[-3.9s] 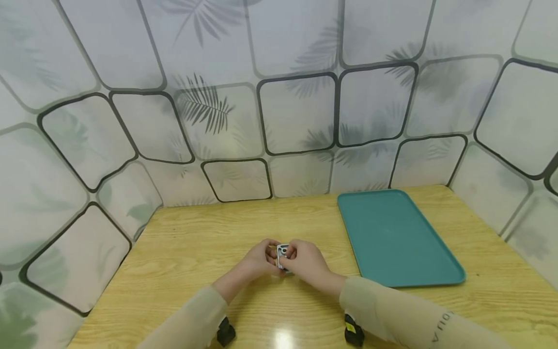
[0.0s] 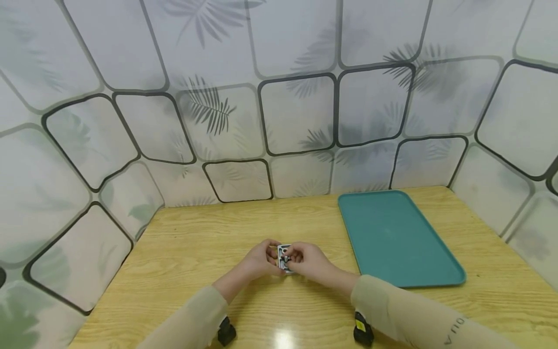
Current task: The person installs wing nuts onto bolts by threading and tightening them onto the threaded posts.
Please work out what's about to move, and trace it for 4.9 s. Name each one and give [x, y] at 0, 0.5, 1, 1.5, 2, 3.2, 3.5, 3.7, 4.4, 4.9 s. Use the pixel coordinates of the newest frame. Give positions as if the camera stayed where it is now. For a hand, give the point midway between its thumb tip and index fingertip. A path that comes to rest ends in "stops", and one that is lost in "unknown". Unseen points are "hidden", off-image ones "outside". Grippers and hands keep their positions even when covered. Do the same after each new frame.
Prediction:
right hand: [287, 261] [285, 262] [285, 252] [284, 259] [285, 261] [283, 254] [284, 258] [285, 261] [286, 263] [284, 250]

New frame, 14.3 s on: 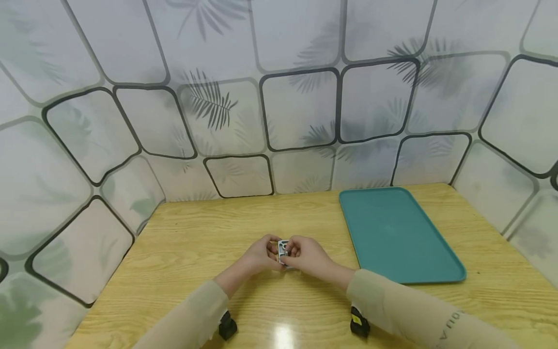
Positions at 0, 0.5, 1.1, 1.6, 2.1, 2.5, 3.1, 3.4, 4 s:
right hand: [284, 257] [284, 253] [286, 247] [285, 254] [285, 256] [285, 257] [283, 252] [286, 244] [286, 252]

